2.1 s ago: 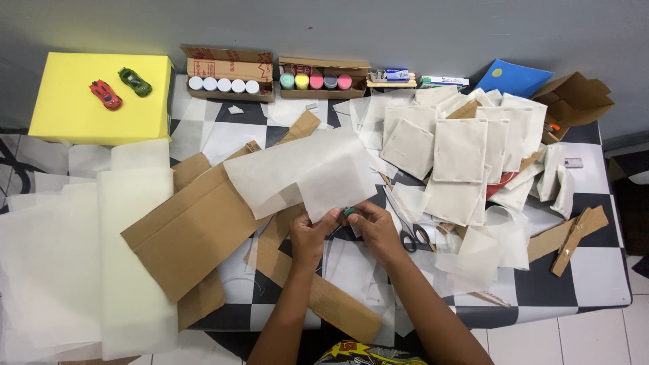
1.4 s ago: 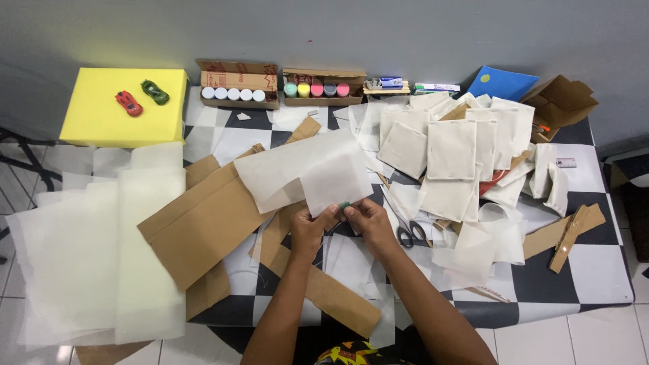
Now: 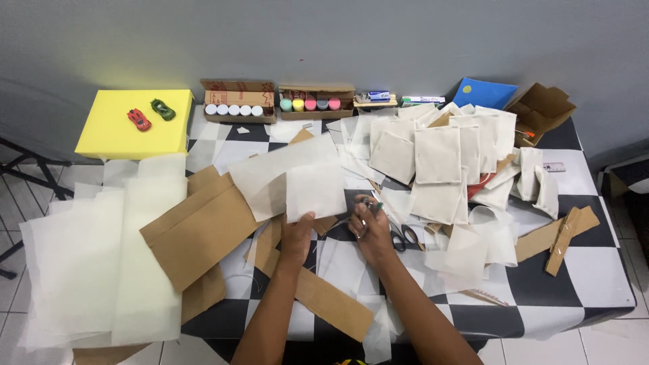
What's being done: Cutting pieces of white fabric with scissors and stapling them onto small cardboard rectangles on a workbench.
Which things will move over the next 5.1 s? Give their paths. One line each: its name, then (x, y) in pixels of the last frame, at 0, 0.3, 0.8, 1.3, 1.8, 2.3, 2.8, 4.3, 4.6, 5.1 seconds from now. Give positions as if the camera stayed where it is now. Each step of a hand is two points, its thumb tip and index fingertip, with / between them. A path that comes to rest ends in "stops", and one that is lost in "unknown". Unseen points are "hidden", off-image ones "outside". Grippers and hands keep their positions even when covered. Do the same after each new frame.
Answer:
fabric-covered cardboard rectangle: (315, 193) (324, 201) (325, 203) (320, 148) (330, 139) (342, 121) (330, 171) (334, 188) (334, 186) (326, 185)
white fabric sheet: (274, 174) (305, 177) (306, 187) (328, 99) (328, 118) (333, 101) (315, 138) (319, 148) stops
small green stapler: (371, 208) (370, 199) (367, 194) (383, 148) (383, 159) (415, 144) (353, 206) (342, 211) stops
left hand: (317, 210)/(304, 187) (320, 213)/(315, 196) (314, 215)/(311, 207) (306, 199)/(316, 209) (336, 144)/(325, 141) (346, 130)/(332, 125) (331, 177)/(327, 182) (333, 197)/(330, 197) (334, 196)/(330, 196) (328, 189)/(325, 190)
right hand: (359, 203)/(357, 197) (350, 194)/(354, 186) (348, 207)/(352, 199) (352, 153)/(367, 162) (353, 156)/(357, 150) (389, 133)/(392, 130) (355, 207)/(346, 206) (341, 209)/(341, 209) (341, 208)/(342, 210) (341, 214)/(342, 209)

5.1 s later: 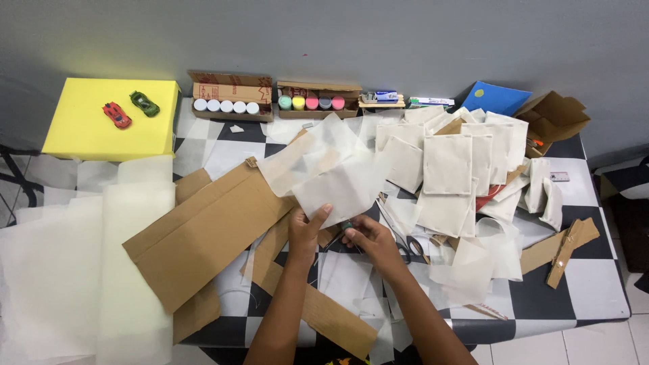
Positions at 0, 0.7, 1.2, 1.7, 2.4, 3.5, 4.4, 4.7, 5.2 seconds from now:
fabric-covered cardboard rectangle: (331, 198) (340, 202) (346, 209) (372, 201) (330, 196) (340, 190) stops
white fabric sheet: (322, 154) (321, 158) (326, 167) (355, 163) (332, 139) (329, 143) (335, 145) stops
small green stapler: (348, 228) (363, 237) stops
black-handled scissors: (406, 239) (406, 239) (406, 239) (406, 239) (396, 234) (389, 253) (369, 238) stops
left hand: (333, 204)/(329, 202) (341, 215)/(334, 207) (339, 211)/(336, 211) (340, 213)/(267, 191) (309, 211)/(318, 199) (326, 213)/(326, 206) (329, 217)/(327, 199) stops
right hand: (346, 230)/(347, 223) (360, 224)/(362, 218) (376, 213)/(373, 206) (403, 192)/(408, 174) (400, 252)/(403, 236) (399, 276)/(389, 256) (379, 260)/(372, 234) (376, 263)/(372, 232) (374, 257)/(372, 232)

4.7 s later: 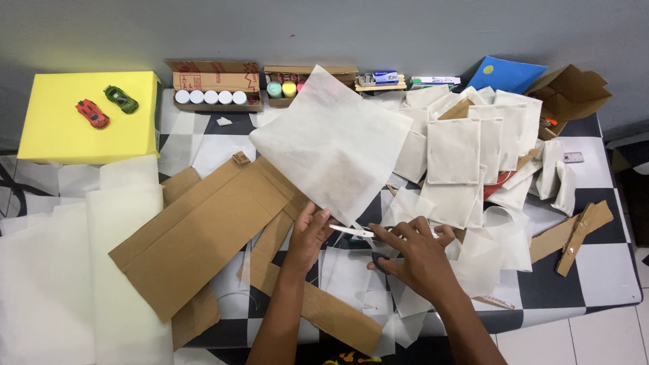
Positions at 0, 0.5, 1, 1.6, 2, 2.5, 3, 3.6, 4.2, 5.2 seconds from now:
fabric-covered cardboard rectangle: (340, 181) (341, 183) (340, 183) (341, 183) (341, 184) (343, 184) (345, 185) (346, 186) (349, 188) (352, 198)
white fabric sheet: (331, 135) (331, 135) (330, 135) (333, 135) (332, 135) (333, 136) (335, 137) (335, 138) (341, 143) (351, 153)
black-handled scissors: (370, 237) (368, 235) (368, 235) (365, 235) (363, 231) (361, 228) (358, 226) (355, 225) (355, 222) (348, 217)
left hand: (326, 215)/(325, 196) (325, 216)/(325, 195) (326, 213)/(324, 190) (329, 216)/(329, 194) (329, 215)/(327, 191) (330, 215)/(329, 192) (332, 217)/(329, 191) (332, 214)/(334, 194) (335, 217)/(339, 196) (339, 221)/(346, 205)
right hand: (379, 262)/(373, 229) (376, 256)/(374, 229) (380, 253)/(371, 230) (374, 253)/(367, 229) (375, 251)/(367, 229) (372, 248)/(364, 227) (371, 244)/(365, 226) (370, 244)/(377, 223) (369, 240)/(376, 223) (361, 232)/(374, 222)

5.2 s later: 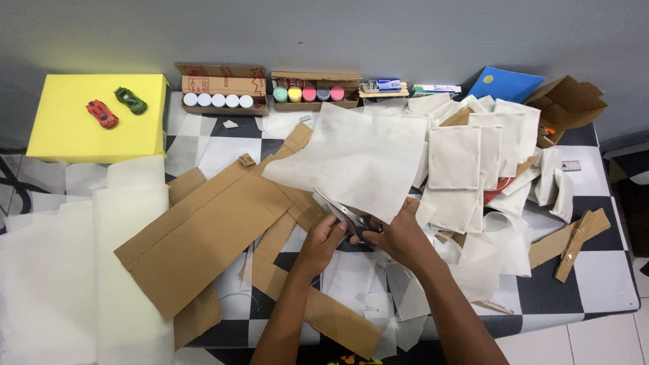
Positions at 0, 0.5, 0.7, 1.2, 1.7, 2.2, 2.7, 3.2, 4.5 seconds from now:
fabric-covered cardboard rectangle: (355, 201) (357, 214) (355, 229) (351, 261) (345, 283) (350, 293) (351, 295) (349, 295) (346, 273)
white fabric sheet: (355, 157) (369, 167) (376, 166) (377, 204) stops
black-handled scissors: (351, 219) (378, 225) (393, 229) (401, 250) (388, 257) (379, 252) (378, 252) (382, 256) (384, 226)
left hand: (342, 223)/(349, 208) (335, 218)/(346, 209) (325, 223)/(340, 218) (327, 225)/(334, 242) (330, 238)/(341, 246) (338, 248)/(346, 252) (337, 248)/(346, 250) (338, 248)/(346, 250) (320, 242)/(325, 237)
right hand: (363, 235)/(376, 225) (374, 247)/(385, 230) (389, 252)/(399, 232) (400, 273)/(399, 252) (397, 286)/(387, 259) (386, 277)/(377, 251) (386, 277)/(376, 252) (390, 285)/(376, 258) (387, 253)/(392, 229)

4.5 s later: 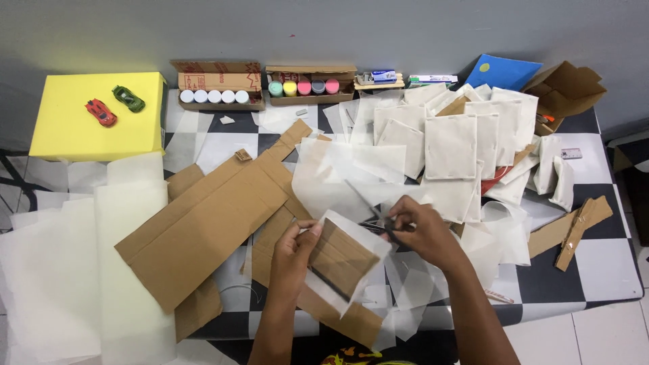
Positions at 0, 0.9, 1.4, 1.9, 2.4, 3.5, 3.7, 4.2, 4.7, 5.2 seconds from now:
fabric-covered cardboard rectangle: (341, 261) (328, 245) (323, 247) (315, 235) (305, 224) (307, 228) (309, 228) (313, 232) (315, 235) (319, 238)
black-handled scissors: (379, 215) (407, 213) (404, 220) (400, 234) (379, 261) (376, 255) (377, 253) stops
left hand: (315, 231)/(321, 226) (297, 233)/(302, 224) (290, 232)/(295, 223) (290, 198)/(297, 187) (285, 190)/(290, 173) (285, 192)/(292, 177) (286, 192)/(291, 175) (293, 196)/(297, 180) (296, 198)/(300, 181) (304, 202)/(309, 185)
right hand: (383, 241)/(388, 217) (414, 232)/(419, 220) (414, 235)/(418, 220) (389, 262)/(390, 234) (375, 298)/(363, 261) (370, 290)/(366, 262) (371, 277)/(364, 261) (370, 269)/(362, 260) (364, 277)/(360, 255) (368, 271)/(367, 255)

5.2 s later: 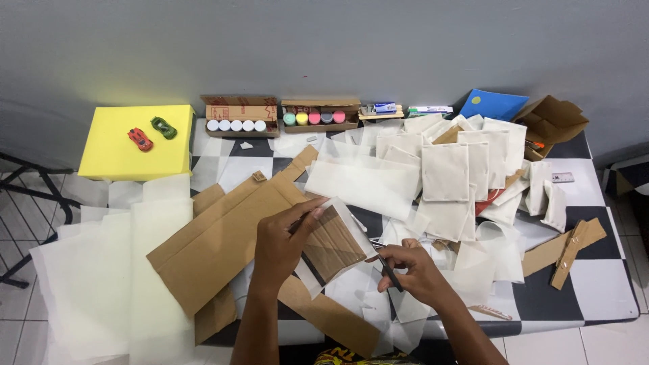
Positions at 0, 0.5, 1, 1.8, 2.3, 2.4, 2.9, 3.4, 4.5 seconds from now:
fabric-covered cardboard rectangle: (332, 244) (334, 249) (336, 253) (339, 222) (361, 244) (363, 249) (363, 264) (356, 264) (356, 260)
black-handled scissors: (380, 259) (380, 259) (380, 262) (416, 237) (403, 254) (403, 254) (403, 254) hidden hidden
left hand: (319, 213)/(323, 200) (321, 217)/(327, 204) (324, 221)/(330, 209) (314, 218)/(312, 208) (335, 240)/(335, 231) (342, 242)/(344, 232) (333, 247)/(342, 240) (338, 250)/(343, 240) (342, 254)/(347, 243)
right hand: (374, 279)/(373, 265) (374, 288)/(376, 263) (372, 287)/(371, 262) (418, 252)/(423, 240) (395, 230)/(387, 218) (391, 228)/(384, 224) (381, 238)/(377, 232) (372, 238)/(366, 234) (352, 234)/(353, 229)

